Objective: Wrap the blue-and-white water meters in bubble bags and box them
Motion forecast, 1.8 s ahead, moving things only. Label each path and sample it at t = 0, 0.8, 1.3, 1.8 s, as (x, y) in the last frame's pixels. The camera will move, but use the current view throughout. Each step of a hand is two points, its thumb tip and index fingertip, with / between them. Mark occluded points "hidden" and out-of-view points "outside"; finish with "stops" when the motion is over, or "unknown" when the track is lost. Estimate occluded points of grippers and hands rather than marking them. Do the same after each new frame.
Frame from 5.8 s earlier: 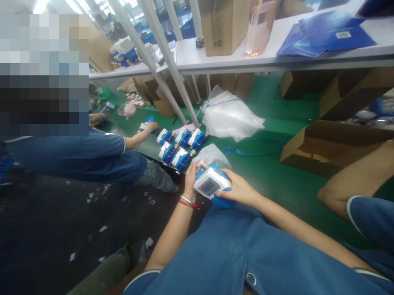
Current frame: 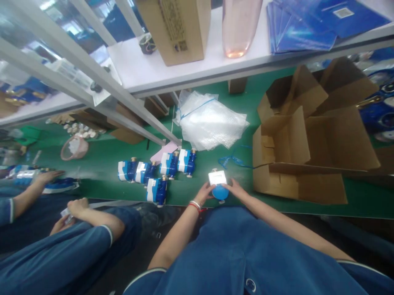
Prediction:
blue-and-white water meter: (219, 184) (234, 177) (235, 180) (234, 206)
bubble bag: hidden (212, 122) (199, 151) (215, 172)
left hand: (216, 186)/(216, 182) (217, 123)/(218, 124) (207, 160)/(206, 159) (217, 190)/(220, 189)
right hand: (223, 186)/(224, 181) (235, 182)/(235, 178) (237, 182)/(234, 178) (245, 208)/(232, 203)

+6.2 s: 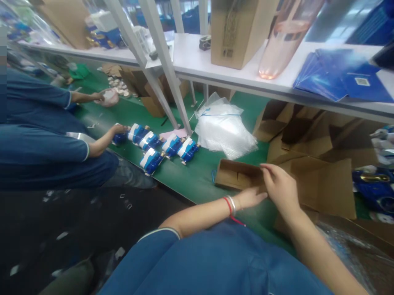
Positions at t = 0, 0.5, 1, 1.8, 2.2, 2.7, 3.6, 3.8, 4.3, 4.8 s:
blue-and-white water meter: (188, 149) (188, 149) (188, 149) (188, 149) (188, 149) (189, 148) (190, 162) (190, 161) (188, 171) (194, 201)
bubble bag: hidden hidden hidden (171, 176) (153, 204) (118, 213) (139, 203) (141, 203) (151, 197) (176, 184)
left hand: (266, 194)/(263, 195) (162, 174)/(167, 178) (166, 159)/(171, 160) (164, 183)/(165, 184) (133, 199)/(136, 201) (105, 205)/(103, 215) (134, 195)/(126, 203) (134, 195)/(127, 203) (145, 187)/(141, 190) (172, 178)/(177, 176)

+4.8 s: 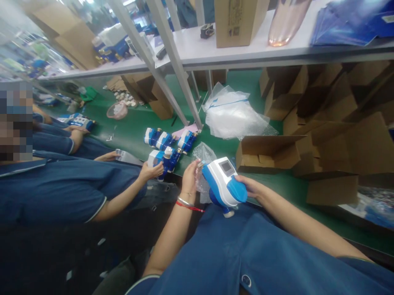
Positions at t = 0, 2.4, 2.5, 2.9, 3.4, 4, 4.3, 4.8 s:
blue-and-white water meter: (224, 183) hidden (284, 150) (273, 156) (276, 154) (276, 154) (276, 154) hidden
bubble bag: (204, 168) hidden (273, 157) (261, 161) (260, 160) (264, 158) (264, 158) hidden
small cardboard box: (271, 155) (266, 154) (268, 154) (260, 153) (263, 153) (264, 157) (265, 153) (264, 157)
left hand: (200, 162)/(203, 162) (250, 164)/(248, 153) (267, 168)/(268, 156) (277, 159)/(272, 159) (273, 165)/(274, 157) (278, 175)/(276, 159) (277, 173)/(274, 159) (276, 174)/(274, 163)

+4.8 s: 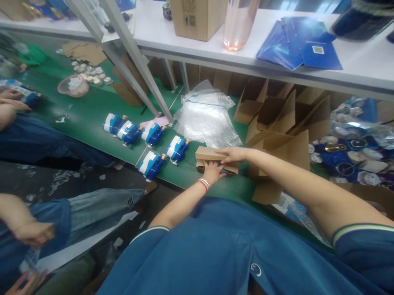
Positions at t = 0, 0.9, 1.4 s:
blue-and-white water meter: (292, 207) (292, 207) (309, 209)
small cardboard box: (277, 195) (277, 195) (298, 202)
small cardboard box: (217, 160) (221, 156) (230, 161)
left hand: (225, 177)/(226, 166) (217, 172)/(222, 160) (306, 226)/(323, 218)
right hand: (224, 164)/(217, 152) (222, 173)/(222, 160) (348, 230)/(344, 223)

